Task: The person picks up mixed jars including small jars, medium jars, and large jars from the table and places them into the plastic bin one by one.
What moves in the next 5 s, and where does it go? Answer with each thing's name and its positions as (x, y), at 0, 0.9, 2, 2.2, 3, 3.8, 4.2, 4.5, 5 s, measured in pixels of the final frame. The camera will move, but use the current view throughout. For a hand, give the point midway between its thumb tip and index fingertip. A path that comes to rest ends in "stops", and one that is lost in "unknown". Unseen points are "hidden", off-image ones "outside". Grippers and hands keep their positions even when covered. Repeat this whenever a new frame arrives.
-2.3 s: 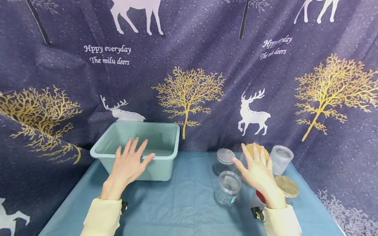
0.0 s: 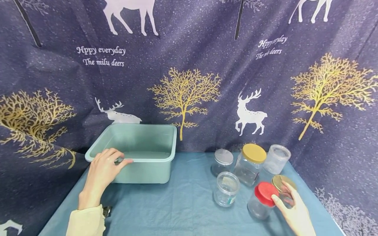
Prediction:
clear jar with red lid: (262, 201) (260, 199) (262, 193) (261, 188) (239, 162) (202, 150) (184, 146) (177, 140) (167, 143)
right hand: (278, 189) (264, 198) (264, 191) (261, 186) (237, 159) (201, 147) (183, 143) (175, 138) (167, 138)

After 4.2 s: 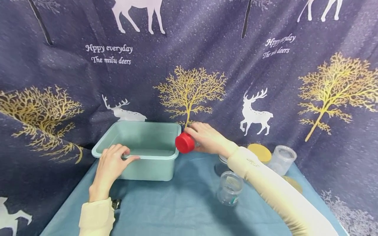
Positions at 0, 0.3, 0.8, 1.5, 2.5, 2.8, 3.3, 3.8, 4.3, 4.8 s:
clear jar with red lid: (190, 142) (181, 138) (172, 139) (163, 143) (158, 149) (167, 151) stops
right hand: (187, 142) (180, 136) (171, 137) (161, 138) (159, 139) (160, 140) (166, 139) (197, 144) (230, 152) (270, 157)

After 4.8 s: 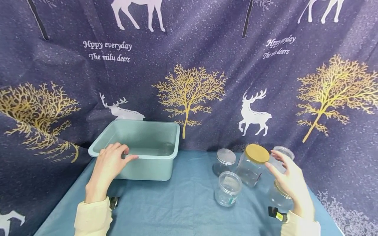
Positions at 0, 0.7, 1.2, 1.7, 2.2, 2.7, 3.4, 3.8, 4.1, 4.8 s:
short clear jar with gold metal lid: (281, 193) (281, 193) (281, 193) (284, 193) (284, 191) (290, 183) (288, 171) (277, 164) (267, 162) (228, 157)
right hand: (269, 158) (293, 176) (294, 185) (290, 191) (289, 189) (294, 182) (288, 171) (279, 165) (266, 163) (227, 159)

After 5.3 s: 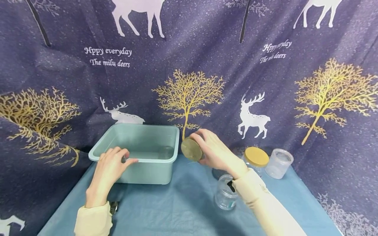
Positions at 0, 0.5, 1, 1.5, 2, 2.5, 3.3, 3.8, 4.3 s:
short clear jar with gold metal lid: (194, 149) (178, 139) (164, 140) (159, 143) (159, 143) (159, 147) (142, 151) (131, 154) (131, 154)
right hand: (193, 149) (176, 137) (161, 140) (158, 144) (157, 144) (156, 145) (160, 145) (182, 143) (207, 151)

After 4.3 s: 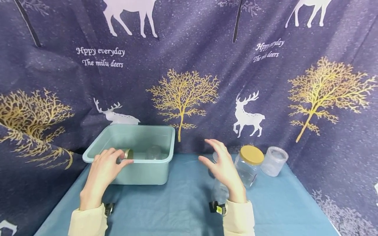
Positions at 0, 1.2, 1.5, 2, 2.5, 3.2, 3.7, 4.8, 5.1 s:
frosted jar with translucent lid: (273, 161) (273, 161) (273, 161) (273, 161) (273, 161) (275, 162) (279, 160) (274, 135) (264, 132)
right hand: (202, 150) (280, 154) (287, 155) (286, 161) (282, 162) (278, 159) (283, 157) (275, 137) (266, 134)

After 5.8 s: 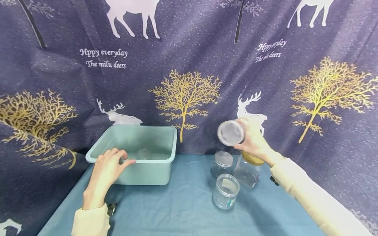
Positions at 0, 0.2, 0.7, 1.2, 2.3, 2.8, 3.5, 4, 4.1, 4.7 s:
frosted jar with translucent lid: (233, 133) (216, 139) (184, 140) (167, 140) (154, 148) (163, 154) stops
right hand: (235, 134) (218, 139) (184, 139) (165, 142) (153, 146) (155, 144) (188, 147) (222, 160) (226, 163) (232, 180)

